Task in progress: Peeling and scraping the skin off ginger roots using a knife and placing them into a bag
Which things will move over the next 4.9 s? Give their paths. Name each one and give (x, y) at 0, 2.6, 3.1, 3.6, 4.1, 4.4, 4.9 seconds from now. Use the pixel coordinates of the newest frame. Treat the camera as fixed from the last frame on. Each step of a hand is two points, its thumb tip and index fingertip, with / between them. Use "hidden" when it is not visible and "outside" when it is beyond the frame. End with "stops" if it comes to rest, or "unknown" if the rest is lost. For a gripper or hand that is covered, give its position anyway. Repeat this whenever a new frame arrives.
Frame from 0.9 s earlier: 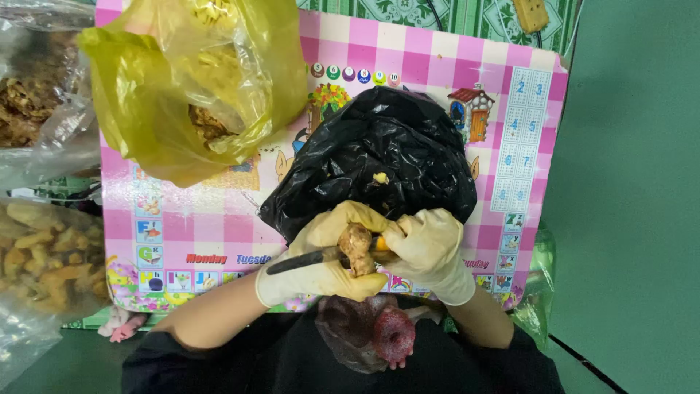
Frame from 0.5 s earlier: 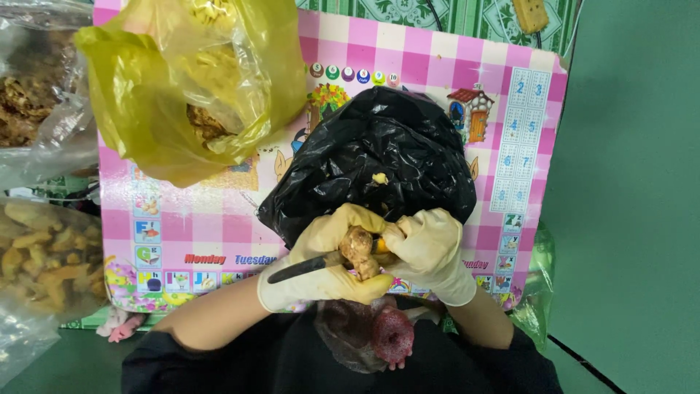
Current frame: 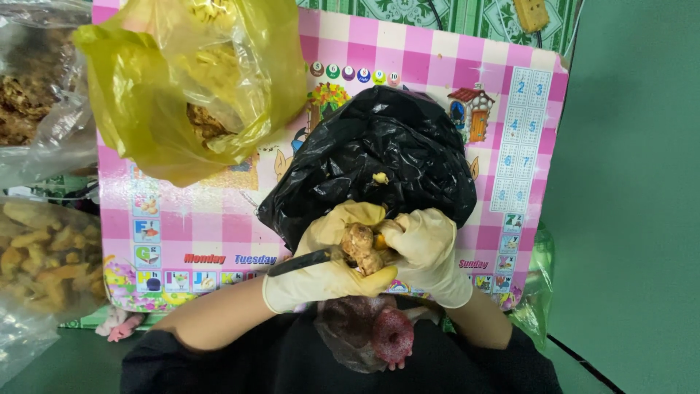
knife with orange handle: (331, 254) (337, 240) (336, 238) (335, 244) (332, 251) (330, 252) (404, 230)
knobby ginger piece: (361, 247) (364, 241) (364, 238) (364, 245) (357, 255) (354, 256) (373, 272)
left hand: (387, 236)/(377, 214) (384, 268)/(375, 217) (387, 270)/(378, 216) (383, 275)/(381, 227) (374, 301)/(379, 234) (360, 297)/(369, 237) (358, 279)/(363, 256)
right hand: (387, 252)/(386, 232) (373, 247)/(392, 227) (375, 242)/(394, 224) (383, 225)/(402, 229) (371, 237)/(391, 225) (369, 230)/(388, 228) (421, 229)/(417, 190)

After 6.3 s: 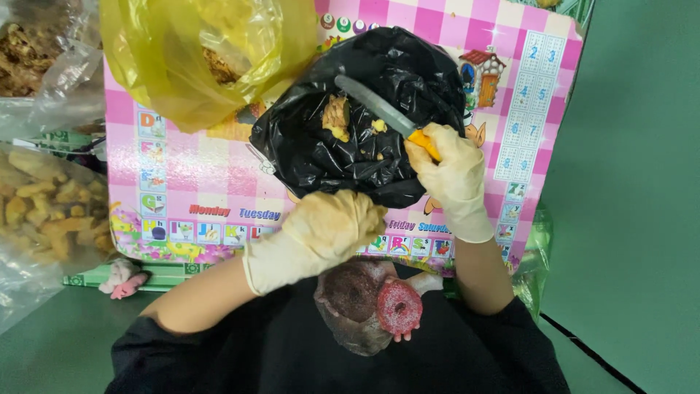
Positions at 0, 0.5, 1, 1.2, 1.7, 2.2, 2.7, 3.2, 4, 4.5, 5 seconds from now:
knife with orange handle: (400, 124) (621, 140) (618, 152) (626, 156) (640, 161) (632, 147) (522, 109) (414, 128) (394, 152) (372, 168) (384, 143)
knobby ginger piece: (367, 185) (367, 153) (343, 147) (343, 147) (343, 147) (343, 147) (351, 141) (359, 134) (356, 140) (374, 151) (360, 147)
left hand: (375, 229)/(374, 207) (349, 158)/(363, 126) (436, 196)/(461, 172) (486, 125)/(508, 105) (563, 23)/(517, 16) outside (484, 49)/(518, 22) (358, 143)/(356, 104) (365, 147)/(385, 122) (361, 179)/(387, 145) (380, 174)/(369, 153)
right hand: (408, 144)/(423, 127) (568, 166)/(555, 177) (571, 174)/(564, 184) (584, 175)/(575, 184) (583, 161)/(567, 181) (551, 145)/(526, 164) (486, 147)/(480, 171) (442, 158)/(413, 116) (398, 182)/(397, 116) (381, 183)/(384, 129) (387, 165)/(386, 108)

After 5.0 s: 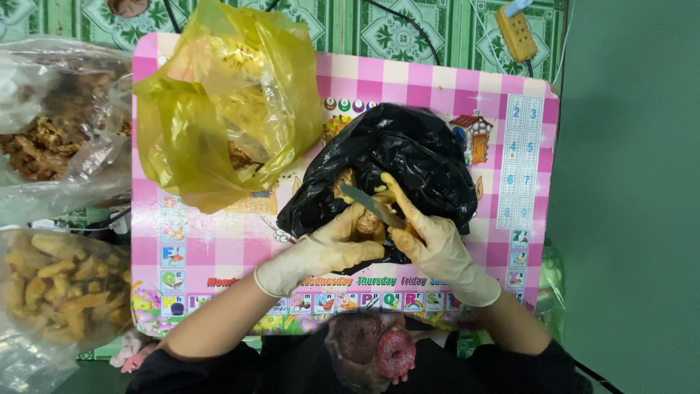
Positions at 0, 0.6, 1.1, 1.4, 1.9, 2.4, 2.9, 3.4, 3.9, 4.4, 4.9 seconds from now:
knife with orange handle: (388, 217) (375, 226) (369, 221) (375, 216) (373, 227) (373, 216) (386, 191) (389, 210) (378, 224) (380, 204) (373, 228)
left hand: (388, 247)/(377, 230) (386, 238)/(382, 221) (386, 226)/(386, 214) (394, 227)/(395, 218) (392, 240)/(392, 226) (380, 229)/(380, 239) (385, 234)/(386, 215) (393, 235)/(395, 212) (384, 237)/(385, 229) (389, 232)/(390, 216) (375, 237)/(377, 233)
right hand: (392, 235)/(388, 188) (386, 240)/(386, 186) (386, 234)/(379, 190) (386, 228)/(379, 192) (392, 242)/(383, 197) (389, 233)/(373, 201) (402, 216)/(395, 183) (394, 225)/(388, 180) (395, 239)/(383, 198) (396, 223)/(383, 190) (388, 240)/(376, 203)

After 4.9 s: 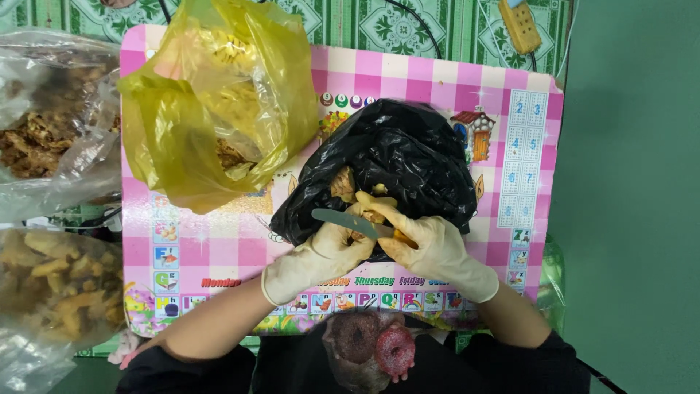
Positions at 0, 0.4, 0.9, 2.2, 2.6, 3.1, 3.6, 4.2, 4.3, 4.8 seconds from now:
knife with orange handle: (371, 229) (368, 226) (366, 223) (372, 221) (384, 206) (379, 212) (374, 214) (384, 212) (386, 216) (379, 233)
knobby ginger piece: (369, 219) (365, 218) (360, 222) (365, 234) (363, 227) (358, 221) (357, 221) (359, 224) (362, 226) (367, 226)
left hand: (373, 237)/(375, 234) (368, 240)/(375, 239) (368, 238)/(373, 239) (370, 231)/(362, 242) (374, 236)/(370, 232) (374, 234)/(365, 235) (373, 235)/(365, 235) (379, 235)/(370, 228) (379, 237)/(377, 229) (377, 234)/(381, 226)
right hand: (386, 241)/(374, 203) (378, 230)/(370, 194) (378, 233)/(370, 194) (392, 240)/(373, 200) (398, 231)/(390, 181) (389, 232)/(384, 202) (387, 233)/(375, 200) (394, 231)/(388, 180) (396, 239)/(385, 188) (385, 251)/(379, 198)

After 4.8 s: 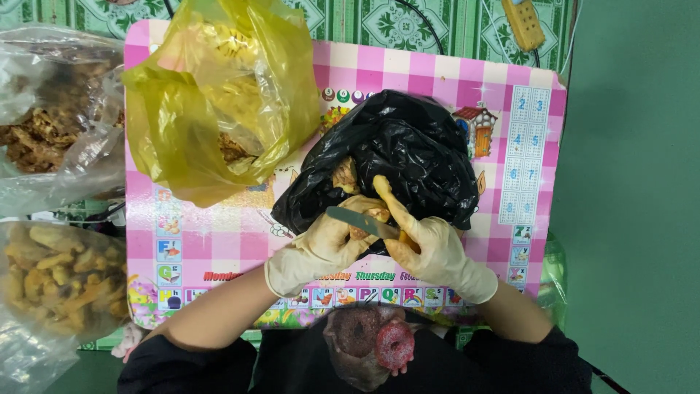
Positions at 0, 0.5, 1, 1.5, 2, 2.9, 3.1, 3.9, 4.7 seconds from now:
knife with orange handle: (380, 229) (380, 227) (372, 221) (373, 224) (402, 212) (380, 218) (389, 212) (402, 214) (379, 227)
knobby ginger piece: (367, 222) (368, 223) (364, 230) (363, 231) (358, 219) (346, 211) (349, 204) (357, 193) (340, 235)
left hand: (377, 230)/(381, 222) (372, 224)/(385, 218) (376, 226)/(379, 231) (370, 243)/(372, 241) (368, 234)/(367, 234) (373, 220)/(364, 204) (372, 214)/(367, 196) (400, 239)/(371, 228) (413, 269)/(392, 278)
right hand: (385, 247)/(379, 194) (388, 245)/(376, 196) (387, 236)/(373, 201) (391, 241)/(379, 214) (408, 218)/(394, 231) (392, 230)/(379, 194) (399, 226)/(392, 174) (421, 248)/(394, 171) (432, 210)/(385, 186)

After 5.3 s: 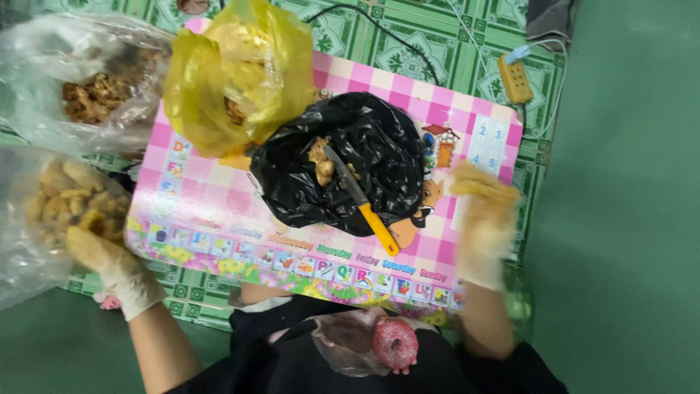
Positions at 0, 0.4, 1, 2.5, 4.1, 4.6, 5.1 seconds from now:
knife with orange handle: (358, 195) (358, 195) (358, 195) (358, 195) (358, 195) (358, 195) (393, 166)
pink checkered lap table: (330, 177) (329, 180) (335, 165) (384, 138) (344, 150) (335, 137) (324, 118)
left hand: (80, 230)/(77, 212) (73, 244)/(113, 219) (98, 223)/(140, 202) (149, 137)/(148, 143) (122, 236)/(140, 222) (125, 172)/(149, 163) (205, 163)/(217, 141)
right hand: (490, 202)/(468, 193) (492, 217)/(499, 210) (502, 204)/(507, 201) (522, 208)/(518, 199) (522, 182)/(523, 178) (420, 205)/(421, 187) (409, 226)/(406, 181)

